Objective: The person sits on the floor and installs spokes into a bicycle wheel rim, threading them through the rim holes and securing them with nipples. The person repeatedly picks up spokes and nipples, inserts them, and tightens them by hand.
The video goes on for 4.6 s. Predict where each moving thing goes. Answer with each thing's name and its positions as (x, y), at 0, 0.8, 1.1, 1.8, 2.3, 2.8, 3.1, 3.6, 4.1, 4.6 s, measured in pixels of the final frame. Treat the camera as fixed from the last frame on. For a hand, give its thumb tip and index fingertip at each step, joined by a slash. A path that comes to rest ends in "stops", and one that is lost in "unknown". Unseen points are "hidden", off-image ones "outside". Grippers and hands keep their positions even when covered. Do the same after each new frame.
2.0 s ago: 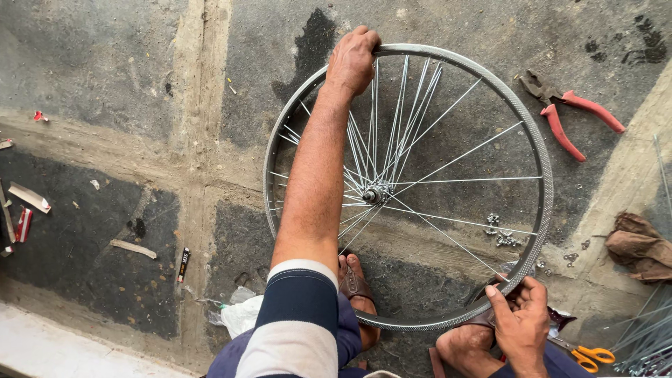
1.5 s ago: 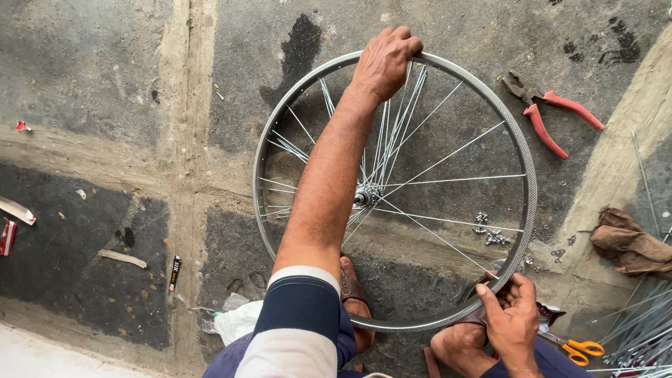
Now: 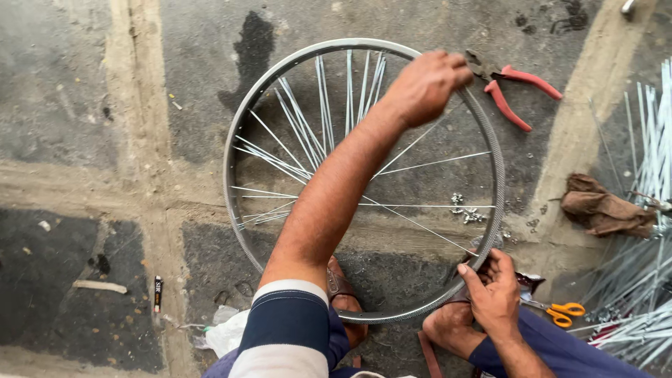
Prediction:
bicycle wheel with silver rim, hub and spokes: (364, 181) (359, 162) (372, 177) (365, 168) (362, 189) (346, 156) (346, 164) (346, 166) (356, 164) (360, 173)
left hand: (447, 78)/(461, 77) (483, 169)/(490, 165) (474, 239)/(471, 225) (462, 217)/(453, 207) (344, 203)/(343, 200) (362, 181)/(366, 179) (320, 170)/(322, 163) (321, 160)/(317, 161) (314, 185)/(308, 189) (368, 216)/(375, 219)
right hand: (463, 268)/(483, 248) (466, 250)/(484, 231) (469, 251)/(487, 230) (469, 232)/(483, 205) (424, 261)/(424, 231) (419, 270)/(402, 243) (409, 287)/(397, 251) (410, 293)/(395, 250) (431, 273)/(410, 237) (446, 276)/(419, 244)

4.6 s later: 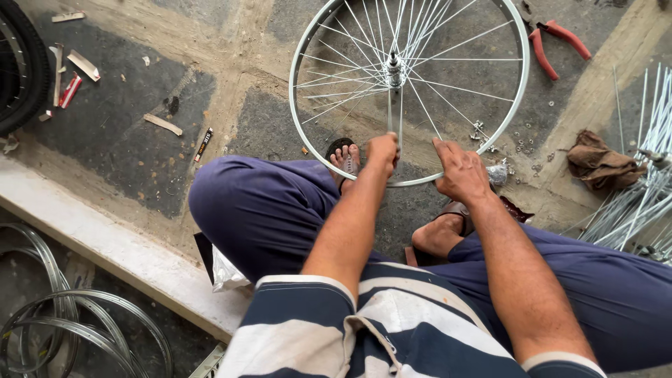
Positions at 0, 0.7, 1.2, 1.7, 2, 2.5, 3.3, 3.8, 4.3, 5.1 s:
bicycle wheel with silver rim, hub and spokes: (407, 73) (407, 81) (406, 85) (398, 86) (395, 86) (397, 79) (399, 86) (407, 92) (404, 93) (403, 86)
small metal spoke nipple: hidden hidden hidden hidden hidden (520, 126) (492, 162) (481, 174) (480, 170) hidden
left hand: (392, 133)/(396, 140) (429, 155)/(429, 149) (450, 173)/(444, 173) (453, 166)/(450, 168) (453, 162)/(449, 166) (457, 162)/(454, 165) (469, 156)/(467, 160) (478, 154)/(477, 164) (477, 154)/(476, 162) (475, 159)/(474, 164)
right hand: (450, 176)/(437, 139) (435, 197)/(428, 185) (508, 167)/(513, 154) (514, 186)/(508, 182) (515, 185)/(509, 184) (525, 132)/(527, 124) (493, 167)/(501, 158) (484, 171)/(496, 163) (479, 170)/(490, 166) (479, 169)/(483, 163)

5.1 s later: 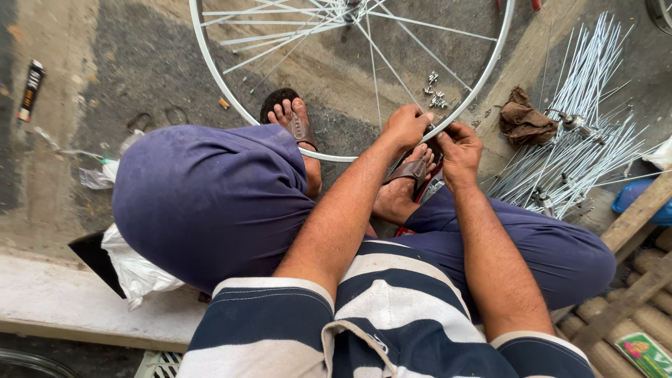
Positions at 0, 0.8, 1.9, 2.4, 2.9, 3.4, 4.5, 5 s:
bicycle wheel with silver rim, hub and spokes: (352, 13) (362, 4) (370, 18) (369, 16) (365, 14) (365, 14) (368, 20) (379, 15)
left hand: (431, 116)/(425, 119) (424, 119)/(415, 122) (429, 123)/(421, 132) (430, 123)/(426, 131) (422, 121)/(412, 130) (421, 120)/(409, 128) (434, 127)/(417, 136) (442, 101)/(425, 111)
right hand: (440, 132)/(443, 124) (430, 132)/(430, 127) (432, 139)/(435, 133) (428, 141)/(437, 136) (426, 142)/(435, 135) (426, 143)/(439, 135) (466, 127)/(471, 117) (462, 140)/(464, 137)

